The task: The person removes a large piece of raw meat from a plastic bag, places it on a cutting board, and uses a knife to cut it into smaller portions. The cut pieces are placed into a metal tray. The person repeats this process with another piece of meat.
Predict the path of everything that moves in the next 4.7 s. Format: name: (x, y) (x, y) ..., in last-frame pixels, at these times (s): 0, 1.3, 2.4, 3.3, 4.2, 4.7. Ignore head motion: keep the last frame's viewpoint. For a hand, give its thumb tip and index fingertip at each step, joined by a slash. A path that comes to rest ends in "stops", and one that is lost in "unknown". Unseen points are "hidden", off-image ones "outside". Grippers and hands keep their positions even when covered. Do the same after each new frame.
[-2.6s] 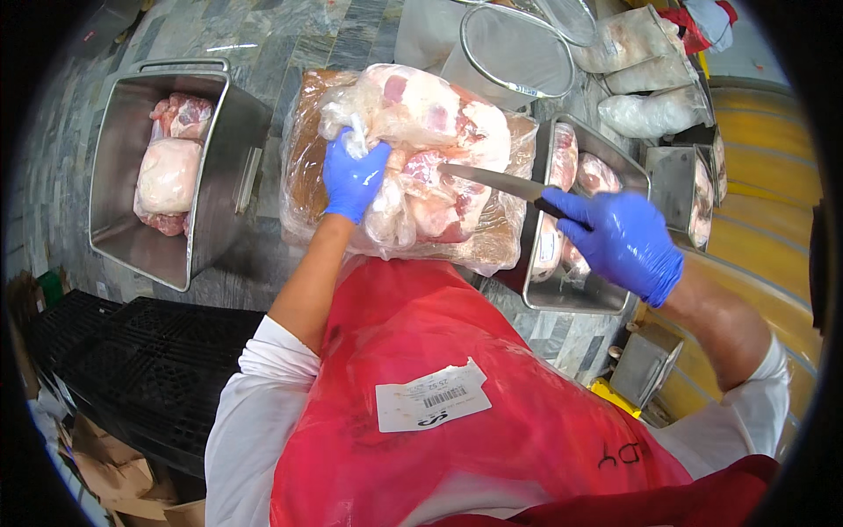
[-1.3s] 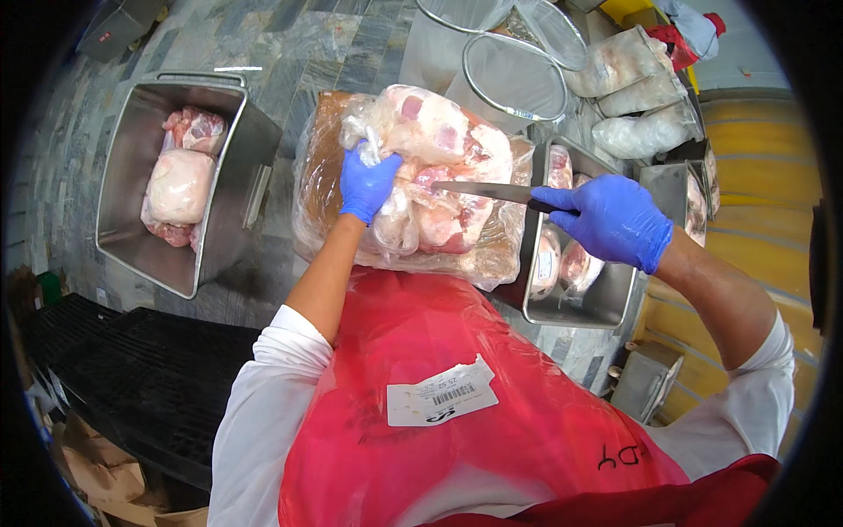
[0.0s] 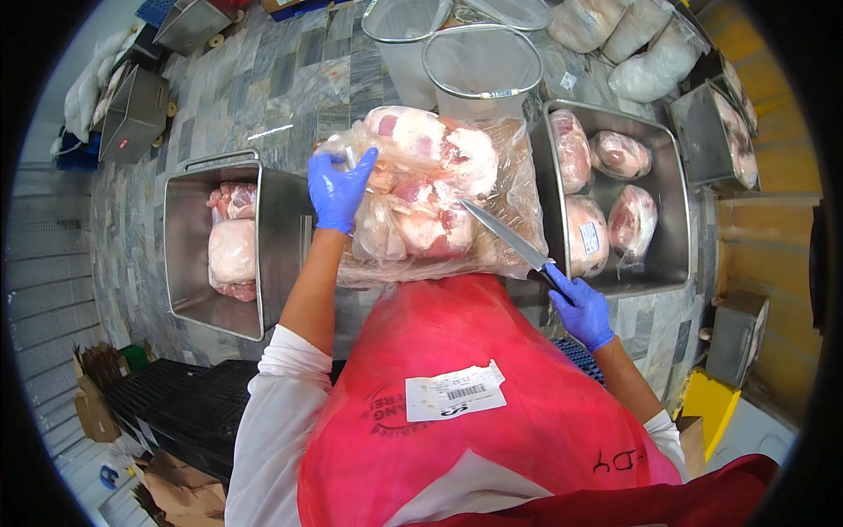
black-handled knife: (519, 246) (510, 217) (535, 237) (512, 175) (471, 198) (525, 212)
clear plastic meat bag: (369, 191) (379, 205) (367, 195) (379, 198) (366, 195) (377, 194)
left hand: (380, 161)/(337, 145) (396, 145)/(375, 127) (370, 157)/(347, 148) (393, 152)/(356, 138) (368, 154)/(342, 146) (377, 147)/(354, 136)
right hand: (553, 295)/(550, 266) (545, 264)/(535, 233) (560, 291)/(562, 261) (566, 200)/(544, 178) (505, 250)/(499, 221) (574, 254)/(563, 223)

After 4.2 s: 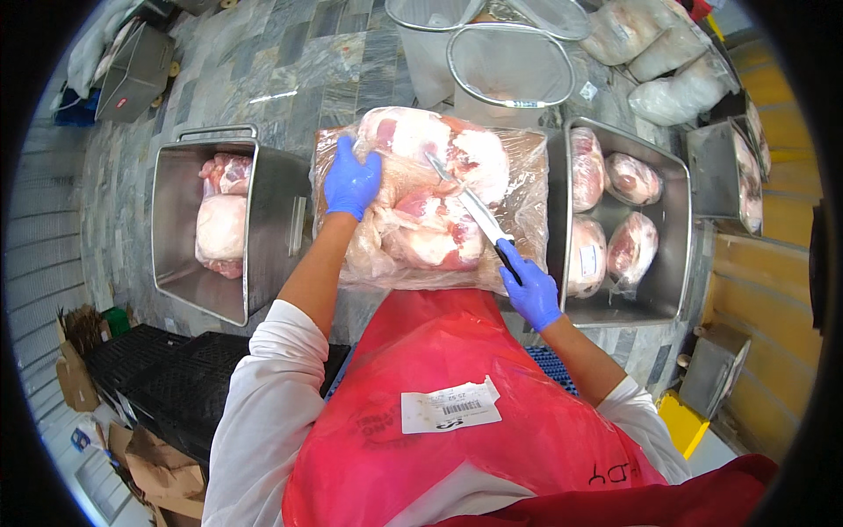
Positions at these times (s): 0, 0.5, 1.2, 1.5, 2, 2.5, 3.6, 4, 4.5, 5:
black-handled knife: (479, 215) (538, 247) (514, 218) (517, 247) (529, 263) (522, 230) (526, 252) (497, 224) (507, 246) (485, 243)
clear plastic meat bag: (369, 196) (380, 196) (382, 205) (378, 210) (380, 210) (389, 213) (384, 214) (388, 218) (389, 223) (376, 218)
left hand: (376, 153)/(348, 139) (386, 146)/(363, 129) (386, 154)/(360, 138) (379, 154)/(354, 141) (371, 158)/(350, 148) (376, 160)/(351, 147) (366, 168)/(344, 159) (372, 171)/(347, 158) (369, 173)/(346, 162) (367, 168)/(338, 158)
right hand: (506, 273)/(506, 243) (579, 299)/(575, 267) (565, 258)/(545, 223) (542, 291)/(536, 263) (553, 318)/(553, 290) (571, 270)/(557, 241) (563, 310)/(559, 283) (548, 257)/(538, 234) (537, 296)/(531, 269) (503, 287)/(502, 266)

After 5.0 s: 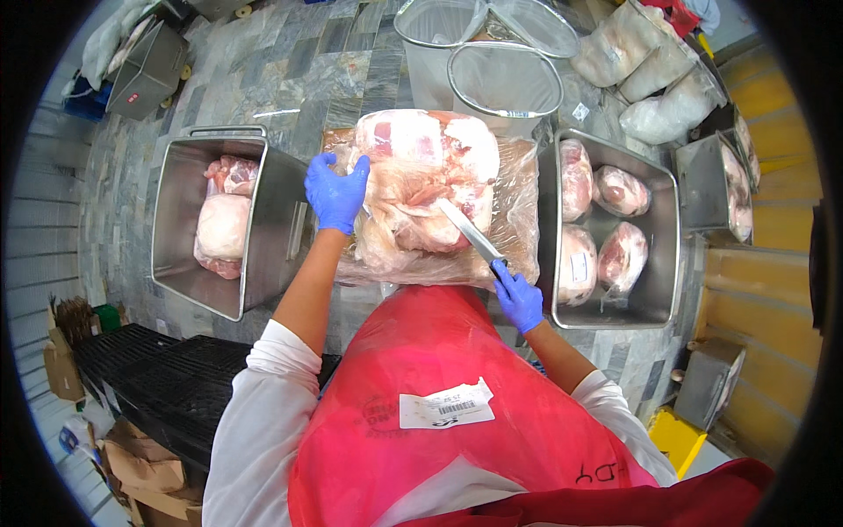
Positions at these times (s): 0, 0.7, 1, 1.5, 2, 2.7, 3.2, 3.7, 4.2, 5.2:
black-handled knife: (478, 241) (471, 243) (474, 244) (480, 247) (482, 247) (467, 249) (463, 250) (463, 250) (514, 247) (489, 189)
left hand: (370, 162)/(343, 153) (420, 180)/(412, 176) (429, 176)/(413, 185) (422, 168)/(407, 184) (424, 165)/(412, 177) (434, 179)/(424, 171) (429, 169)/(419, 171) (425, 172)/(415, 174) (413, 161)/(410, 153) (413, 159)/(395, 118)
right hand: (495, 284)/(494, 262) (488, 285)/(487, 264) (492, 287)/(491, 266) (497, 291)/(497, 268) (498, 291)/(497, 268) (483, 293)/(485, 271) (480, 294)/(481, 271) (480, 294)/(480, 271) (542, 305)/(541, 269) (534, 220)/(525, 201)

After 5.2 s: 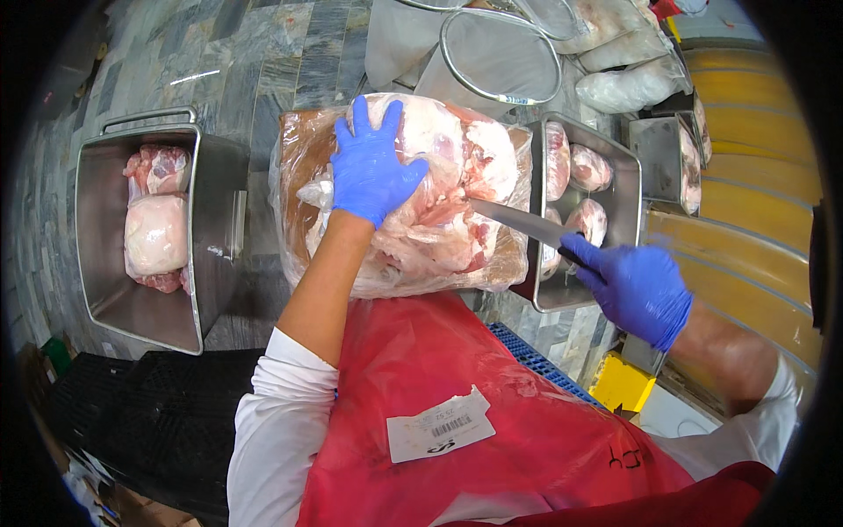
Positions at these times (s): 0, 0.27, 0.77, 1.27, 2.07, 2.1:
black-handled knife: (536, 228) (523, 255) (542, 253) (512, 255) (509, 267) (511, 268)
left hand: (417, 162)/(394, 105) (413, 161)/(395, 103) (401, 155)/(386, 103) (397, 154)/(377, 110) (451, 179)/(450, 156) (451, 184)/(449, 160)
right hand: (588, 275)/(577, 250) (555, 310)/(551, 276) (577, 310)/(574, 268) (532, 311)/(533, 278) (526, 323)/(532, 291) (526, 324)/(532, 292)

